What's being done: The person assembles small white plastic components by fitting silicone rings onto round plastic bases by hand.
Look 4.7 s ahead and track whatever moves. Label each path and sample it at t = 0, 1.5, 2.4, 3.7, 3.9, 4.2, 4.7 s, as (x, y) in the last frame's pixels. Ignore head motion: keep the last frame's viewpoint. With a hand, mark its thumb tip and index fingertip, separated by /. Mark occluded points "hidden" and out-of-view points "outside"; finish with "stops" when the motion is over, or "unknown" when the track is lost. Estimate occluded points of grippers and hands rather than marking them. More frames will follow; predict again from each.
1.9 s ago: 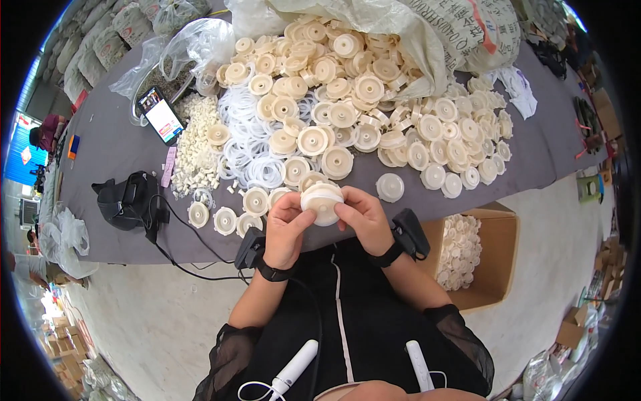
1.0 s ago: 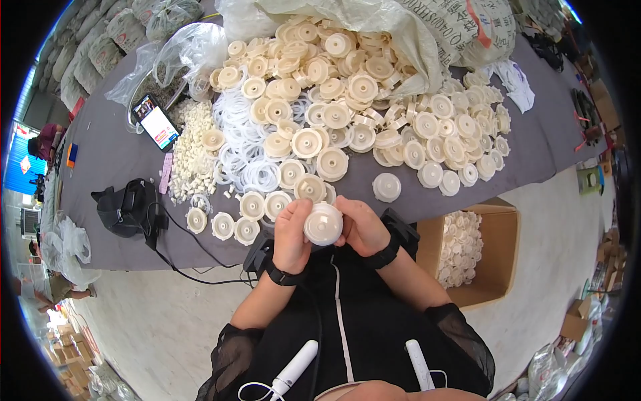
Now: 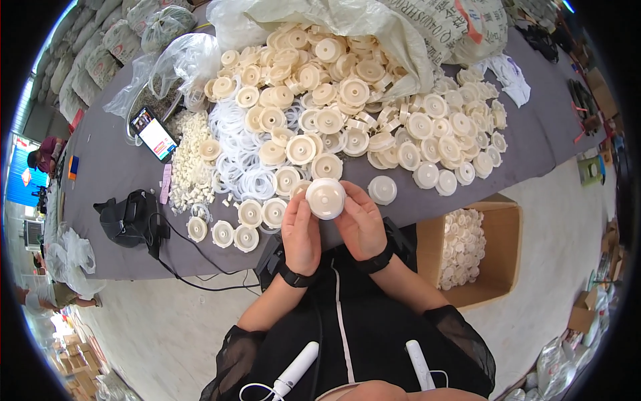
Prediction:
round cream plastic base: (325, 198) (382, 144) hidden hidden hidden hidden hidden
round cream plastic base: (301, 149) (302, 149) (341, 193) (317, 197) (324, 196) (322, 197) (316, 202)
left hand: (304, 202)/(307, 187) (305, 167)/(300, 157) (251, 169)/(246, 165) (315, 224)/(313, 210) (326, 227)/(321, 215) (313, 213)/(297, 196) (305, 212)/(306, 194)
right hand: (349, 200)/(342, 182) (354, 186)/(346, 175) (349, 189)/(346, 180) (344, 188)/(328, 178) (342, 197)/(334, 177) (340, 202)/(337, 174) (342, 207)/(331, 186)

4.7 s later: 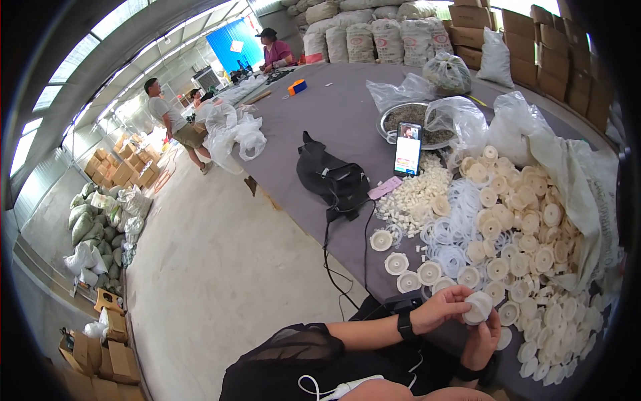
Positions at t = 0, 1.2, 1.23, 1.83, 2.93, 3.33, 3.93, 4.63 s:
round cream plastic base: (477, 307) (467, 329) (467, 328) (469, 313) (520, 324) hidden hidden hidden
round cream plastic base: (518, 290) (518, 290) (518, 290) (518, 290) (518, 290) (511, 290) (498, 290) (486, 299)
translucent white silicone ring: (477, 307) (467, 329) (467, 328) (469, 313) (520, 324) hidden hidden hidden
left hand: (469, 305)/(476, 296) (464, 316)/(469, 317) (463, 315)/(470, 315) (456, 307)/(473, 300) (496, 329)/(506, 315) (509, 301)/(512, 293) (496, 281)/(501, 279) (441, 244)/(446, 235)
right hand: (482, 323)/(488, 305) (486, 325)/(478, 322) (487, 325)/(479, 321) (474, 329)/(478, 314) (509, 337)/(514, 332) (515, 332)/(530, 322) (498, 308)/(522, 297) (485, 309)/(492, 300)

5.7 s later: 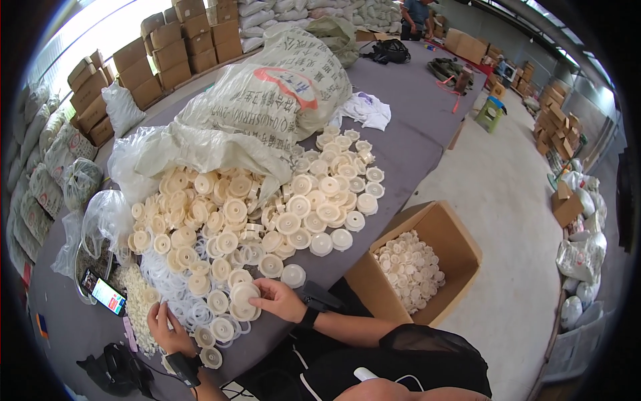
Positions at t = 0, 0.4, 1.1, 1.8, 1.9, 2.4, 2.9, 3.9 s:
round cream plastic base: (244, 296) (243, 299) (211, 336) (201, 308) (204, 307) (219, 322) (221, 324) (224, 327)
translucent white silicone ring: hidden hidden (198, 316) (182, 339) (197, 337) (216, 320) (221, 322) (224, 328)
left hand: (166, 312)/(161, 304) (175, 312)/(171, 311) (187, 308)/(182, 307) (167, 335)/(167, 336) (188, 333)/(187, 336) (205, 327)/(204, 330) (211, 328)/(206, 331) (205, 331)/(204, 323)
right hand: (251, 301)/(245, 291) (250, 301)/(244, 293) (220, 328)/(210, 327) (206, 309)/(208, 299) (209, 308)/(212, 299) (225, 321)/(216, 311) (229, 326)/(222, 315) (235, 322)/(224, 317)

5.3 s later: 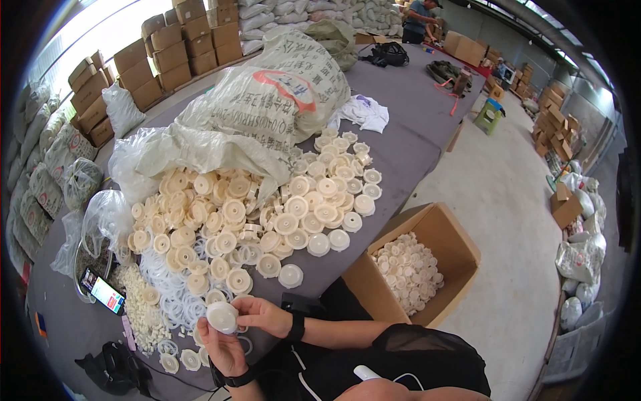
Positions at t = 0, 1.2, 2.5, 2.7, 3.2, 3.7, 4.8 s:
round cream plastic base: (222, 318) (259, 305) hidden hidden hidden hidden hidden
round cream plastic base: (225, 242) (225, 242) (225, 242) (225, 246) (242, 294) (245, 295) (240, 305)
translucent white silicone ring: (222, 318) (259, 305) hidden hidden hidden hidden hidden
left hand: (215, 328)/(207, 315) (234, 314)/(237, 308) (228, 267)/(222, 251) (227, 258)/(223, 243) (224, 301)/(222, 293) (180, 299)/(176, 298) (229, 313)/(226, 315)
right hand: (239, 320)/(227, 311) (265, 293)/(261, 293) (283, 256)/(279, 245) (280, 266)/(273, 254) (252, 297)/(247, 284) (252, 294)/(249, 289) (254, 298)/(248, 298)

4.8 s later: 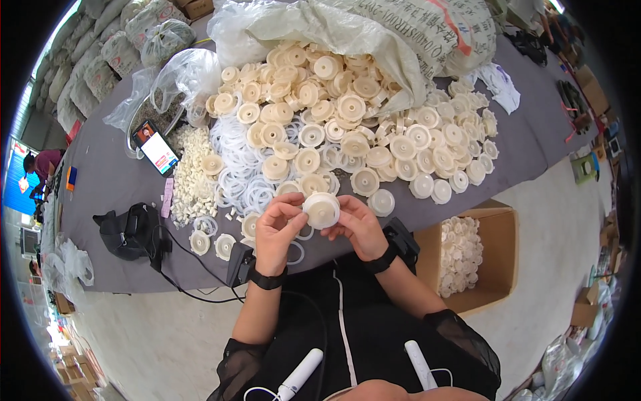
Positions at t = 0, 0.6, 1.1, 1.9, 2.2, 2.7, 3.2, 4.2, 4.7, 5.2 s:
round cream plastic base: (322, 211) (322, 216) (316, 220) (315, 245) (376, 178) hidden hidden hidden hidden hidden
round cream plastic base: (320, 214) (320, 214) (320, 214) (320, 214) (320, 214) (321, 214) (324, 209) (317, 212) (318, 224) (323, 236)
translucent white silicone ring: (320, 211) (322, 214) (316, 218) (315, 243) (376, 178) hidden hidden hidden hidden hidden
translucent white silicone ring: hidden hidden hidden hidden hidden hidden hidden (321, 219) (318, 221) (323, 235)
left hand: (305, 215)/(301, 215) (308, 225)/(300, 223) (308, 233)/(293, 213) (299, 219)/(302, 218) (283, 205)/(285, 200) (309, 228)/(313, 216) (284, 204)/(287, 193) (304, 219)/(303, 215) (298, 220)/(294, 223) (304, 219)/(306, 209)
right hand: (340, 210)/(332, 206) (334, 225)/(329, 212) (328, 230)/(326, 217) (330, 235)/(325, 237) (384, 192)/(384, 173) (374, 197)/(367, 185) (332, 218)/(330, 204) (328, 217)/(326, 210) (332, 222)/(328, 224) (336, 217)/(325, 222)

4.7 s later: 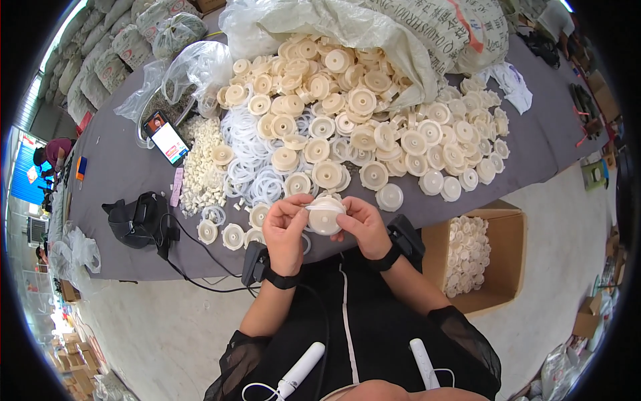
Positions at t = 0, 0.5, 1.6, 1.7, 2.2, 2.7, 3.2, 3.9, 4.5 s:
round cream plastic base: (324, 216) (330, 229) (387, 135) (387, 134) hidden hidden hidden hidden hidden
round cream plastic base: hidden (329, 204) (329, 204) (329, 204) (327, 205) (343, 205) (328, 199) (325, 218) (341, 220)
translucent white silicone ring: (324, 213) (330, 228) (387, 135) (387, 134) hidden hidden hidden hidden hidden
translucent white silicone ring: hidden hidden hidden hidden hidden (239, 177) (334, 215) (324, 215) (341, 219)
left hand: (304, 211)/(301, 214) (311, 211)/(314, 200) (278, 200)/(271, 187) (272, 198)/(265, 187) (243, 184)/(242, 175) (235, 180)/(235, 170) (319, 217)/(320, 212) (306, 213)/(301, 211) (323, 223)/(327, 200)
right hand: (339, 214)/(334, 216) (343, 209)/(332, 214) (386, 158)/(388, 143) (389, 154)/(390, 140) (339, 220)/(334, 209) (350, 203)/(351, 200) (350, 196)/(342, 196) (340, 220)/(334, 218) (358, 203)/(347, 210)

